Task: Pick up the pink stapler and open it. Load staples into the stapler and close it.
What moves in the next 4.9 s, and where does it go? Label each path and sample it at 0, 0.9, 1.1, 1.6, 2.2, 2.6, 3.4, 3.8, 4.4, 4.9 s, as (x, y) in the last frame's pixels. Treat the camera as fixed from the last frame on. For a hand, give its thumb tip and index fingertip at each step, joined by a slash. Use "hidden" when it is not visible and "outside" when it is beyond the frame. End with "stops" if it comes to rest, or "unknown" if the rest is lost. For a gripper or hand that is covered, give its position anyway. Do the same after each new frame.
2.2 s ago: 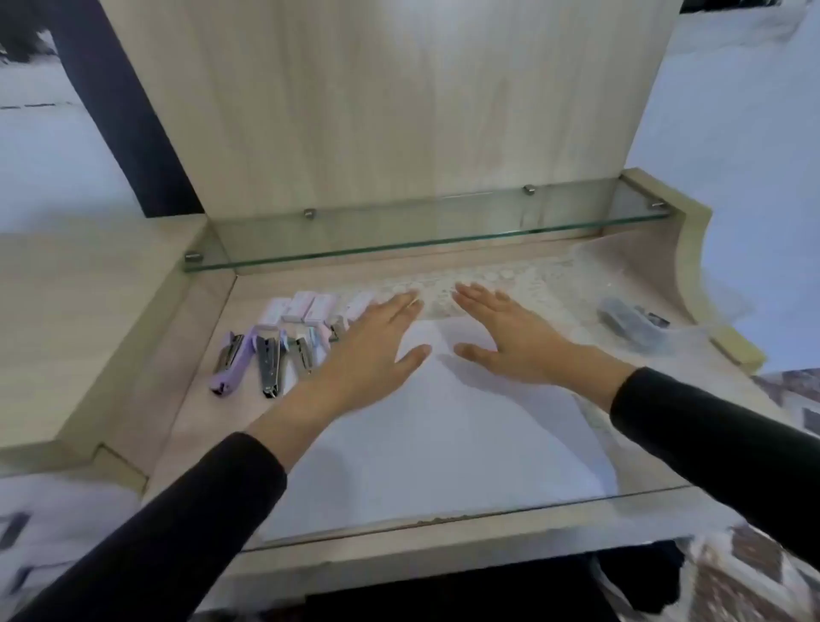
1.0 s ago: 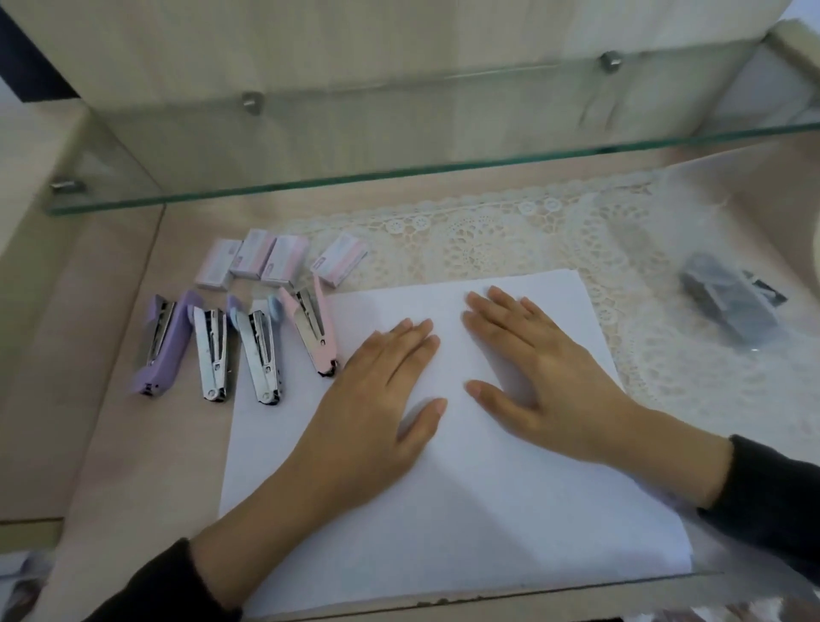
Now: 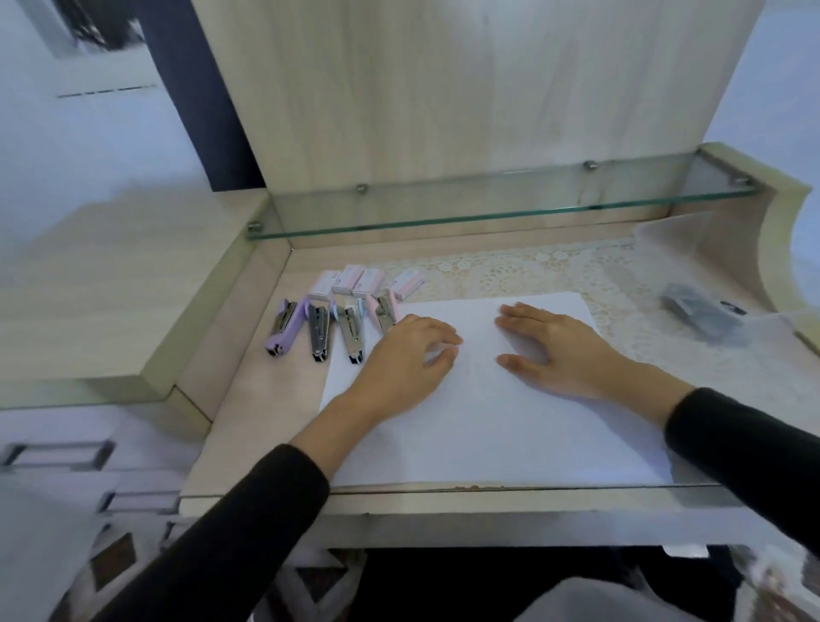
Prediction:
pink stapler: (383, 312) (406, 303) (422, 300) (471, 333) (482, 329) (481, 314) (467, 333) (476, 334) (479, 340) (466, 353)
left hand: (451, 344)/(461, 335) (411, 301)/(386, 286) (423, 306)/(398, 274) (458, 344)/(457, 311) (475, 332)/(482, 309) (475, 329)/(470, 311) (476, 324)/(478, 311) (488, 322)/(483, 298) (472, 321)/(469, 311) (424, 337)/(427, 316)
right hand: (497, 354)/(494, 309) (501, 355)/(503, 311) (500, 355)/(502, 311) (508, 331)/(491, 290) (504, 324)/(494, 313) (505, 307)/(488, 291) (481, 320)/(477, 296) (489, 319)/(480, 301) (507, 322)/(499, 311) (530, 364)/(520, 349)

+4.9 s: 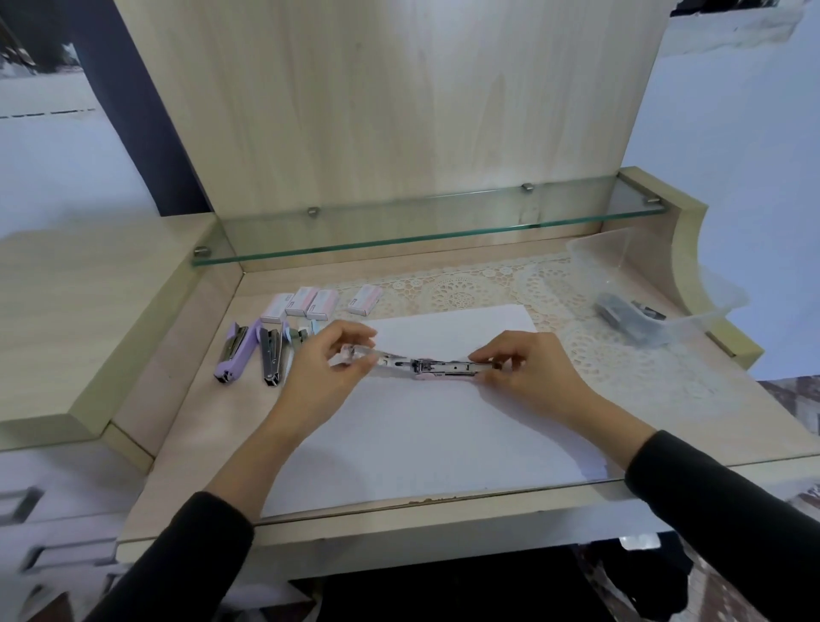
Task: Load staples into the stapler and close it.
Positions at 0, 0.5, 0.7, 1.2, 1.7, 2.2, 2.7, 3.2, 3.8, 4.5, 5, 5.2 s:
pink stapler: (418, 367) (421, 372) (440, 375) (448, 374) (442, 372) (431, 372) (420, 370) stops
left hand: (376, 354)/(377, 333) (421, 379)/(433, 357) (431, 377)/(460, 364) (417, 384)/(457, 367) (418, 380)/(441, 368) (432, 365)/(462, 357) (443, 371)/(437, 359) (463, 367)/(440, 360) (428, 366)/(422, 347) (413, 377)/(410, 365) stops
right hand: (479, 373)/(470, 360) (471, 374)/(461, 359) (466, 374)/(463, 363) (468, 373)/(465, 366) (470, 374)/(466, 364) (466, 378)/(464, 367) (467, 378)/(464, 369) (462, 377)/(463, 368) (468, 376)/(465, 364) (475, 372)/(464, 366) (472, 372)/(463, 371) (466, 375)/(459, 373)

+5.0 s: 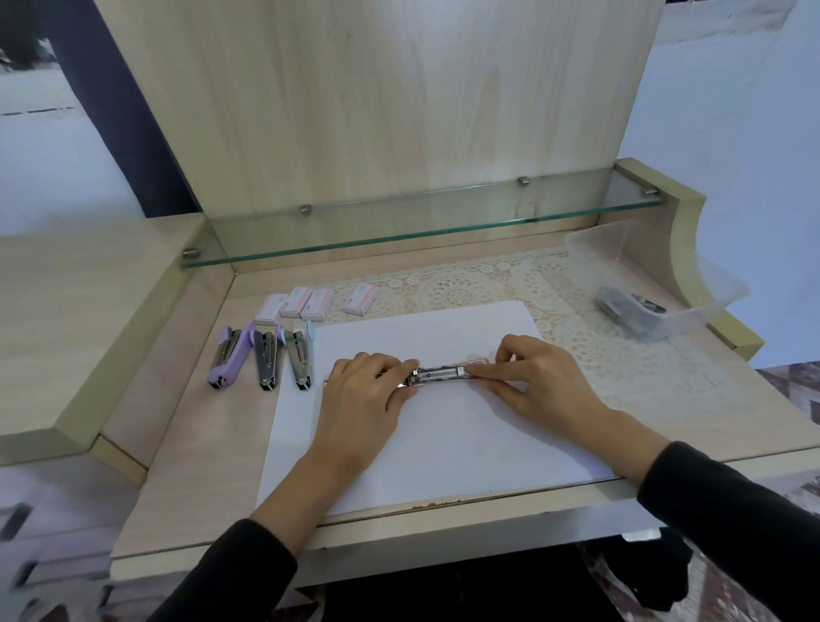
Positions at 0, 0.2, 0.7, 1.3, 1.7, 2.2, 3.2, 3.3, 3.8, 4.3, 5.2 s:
pink stapler: (418, 376) (418, 376) (415, 378) (412, 378) (411, 378) (410, 377) (411, 373) (410, 373) (409, 371) (415, 373) (399, 377)
silver staple strip: hidden hidden (433, 375) (426, 375) (425, 374) (432, 372) (593, 259) (617, 253) hidden hidden hidden
left hand: (412, 381)/(412, 364) (411, 380)/(411, 363) (410, 380)/(410, 365) (409, 378)/(407, 364) (410, 378)/(409, 365) (411, 383)/(409, 366) (409, 382)/(399, 375) (409, 383)/(399, 375) (409, 386)/(400, 376) (413, 375)/(406, 370) (367, 298)/(351, 290)
right hand: (474, 374)/(464, 372) (468, 377)/(460, 375) (447, 377)/(442, 374) (432, 373)/(434, 370) (425, 377)/(433, 381) (444, 370)/(453, 376) (609, 253)/(600, 246) (636, 246)/(625, 239) (654, 260)/(631, 247) (448, 357)/(440, 335) (436, 364)/(429, 356)

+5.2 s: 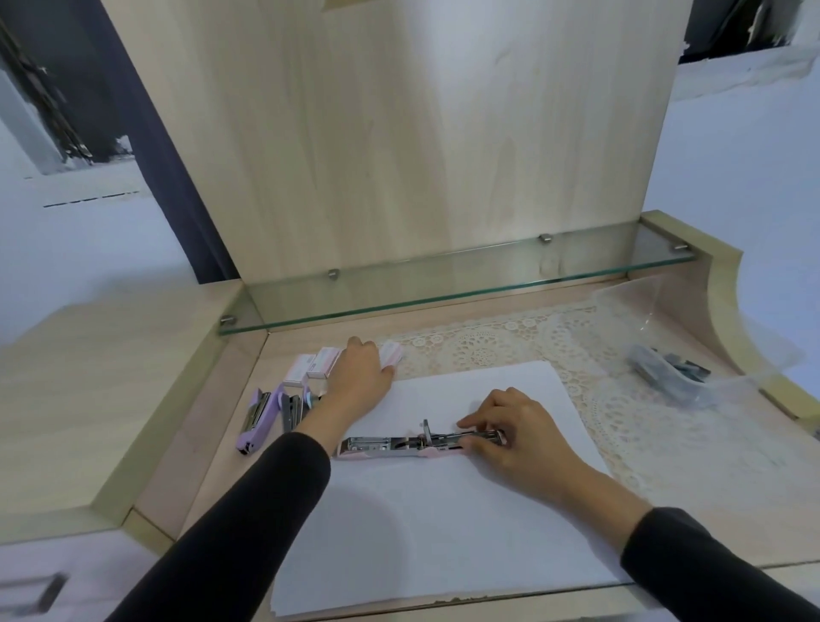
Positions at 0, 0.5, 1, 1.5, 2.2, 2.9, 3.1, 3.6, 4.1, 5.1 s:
small pink and white staple box: (391, 355) (443, 393) (443, 394) (440, 394) (432, 400) stops
left hand: (390, 359)/(375, 350) (434, 407)/(438, 374) (428, 410)/(428, 369) (430, 405)/(428, 372) (438, 408)/(434, 377) stops
right hand: (459, 434)/(452, 423) (456, 407)/(454, 371) (459, 404)/(451, 382) (453, 406)/(452, 375) (459, 403)/(452, 385) (453, 398)/(465, 396) (457, 400)/(463, 395) (469, 399)/(465, 396) (453, 403)/(465, 399) (445, 401)/(462, 397)

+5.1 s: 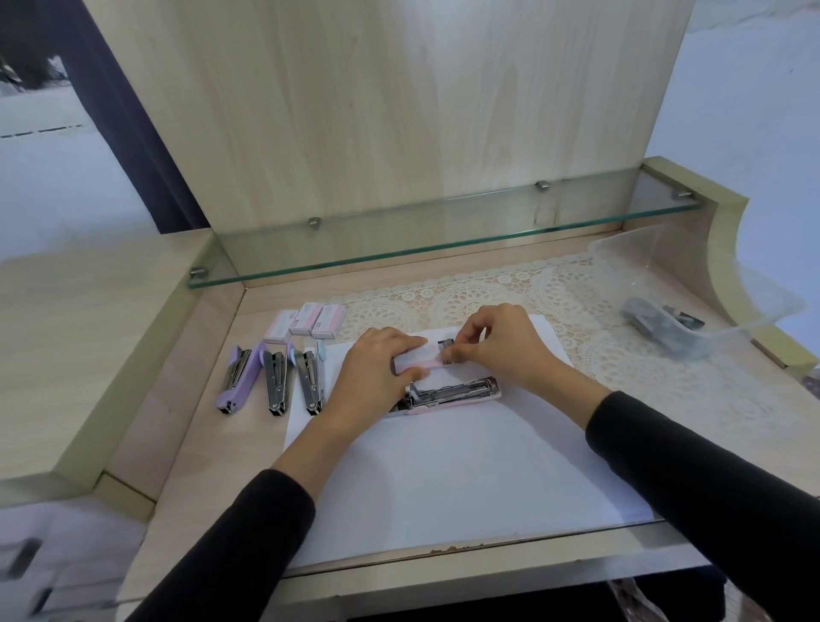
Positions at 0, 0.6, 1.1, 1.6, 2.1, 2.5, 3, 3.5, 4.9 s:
small pink and white staple box: (419, 358) (423, 361) (423, 361) (423, 361) (423, 361) (423, 361) (423, 361) (422, 358) (369, 327)
silver staple strip: (446, 345) (438, 334) (434, 340) (426, 349) (423, 351) (417, 353) (402, 344) (403, 347) (335, 342)
left hand: (426, 367)/(421, 335) (428, 336)/(429, 320) (430, 347)/(431, 332) (416, 357)/(416, 348) (416, 357)/(415, 350) (417, 358)/(416, 350) (403, 342)/(399, 341) (405, 350)/(402, 347) (329, 343)/(327, 341)
right hand: (438, 356)/(456, 352) (439, 340)/(443, 334) (440, 344)/(436, 334) (448, 351)/(447, 342) (442, 355)/(445, 343) (453, 345)/(445, 347) (463, 336)/(460, 339) (449, 345)/(454, 346) (384, 328)/(377, 309)

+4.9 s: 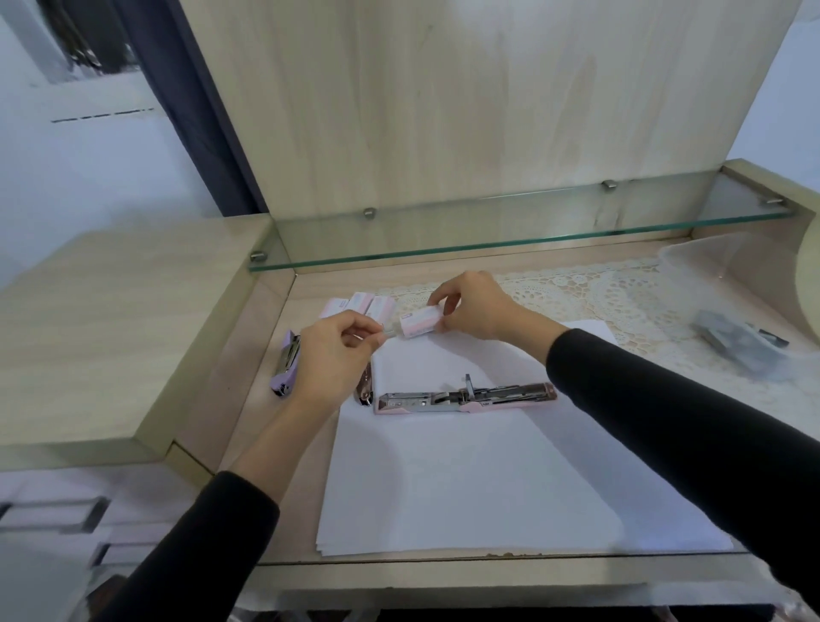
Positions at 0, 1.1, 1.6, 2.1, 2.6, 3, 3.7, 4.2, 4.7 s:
silver staple strip: (389, 333) (488, 362) (516, 355) (523, 365) (521, 378) (516, 381) (496, 393) stops
left hand: (383, 334)/(382, 332) (473, 364)/(484, 352) (481, 402)/(469, 368) (479, 398)/(465, 392) (481, 403)/(462, 394) (475, 407)/(459, 399) stops
right hand: (437, 323)/(429, 303) (488, 356)/(483, 364) (527, 348)/(509, 357) (536, 368)/(521, 364) (525, 372)/(511, 368) (520, 373)/(505, 364) (504, 395)/(496, 386) (498, 399)/(491, 382) (501, 403)/(491, 396)

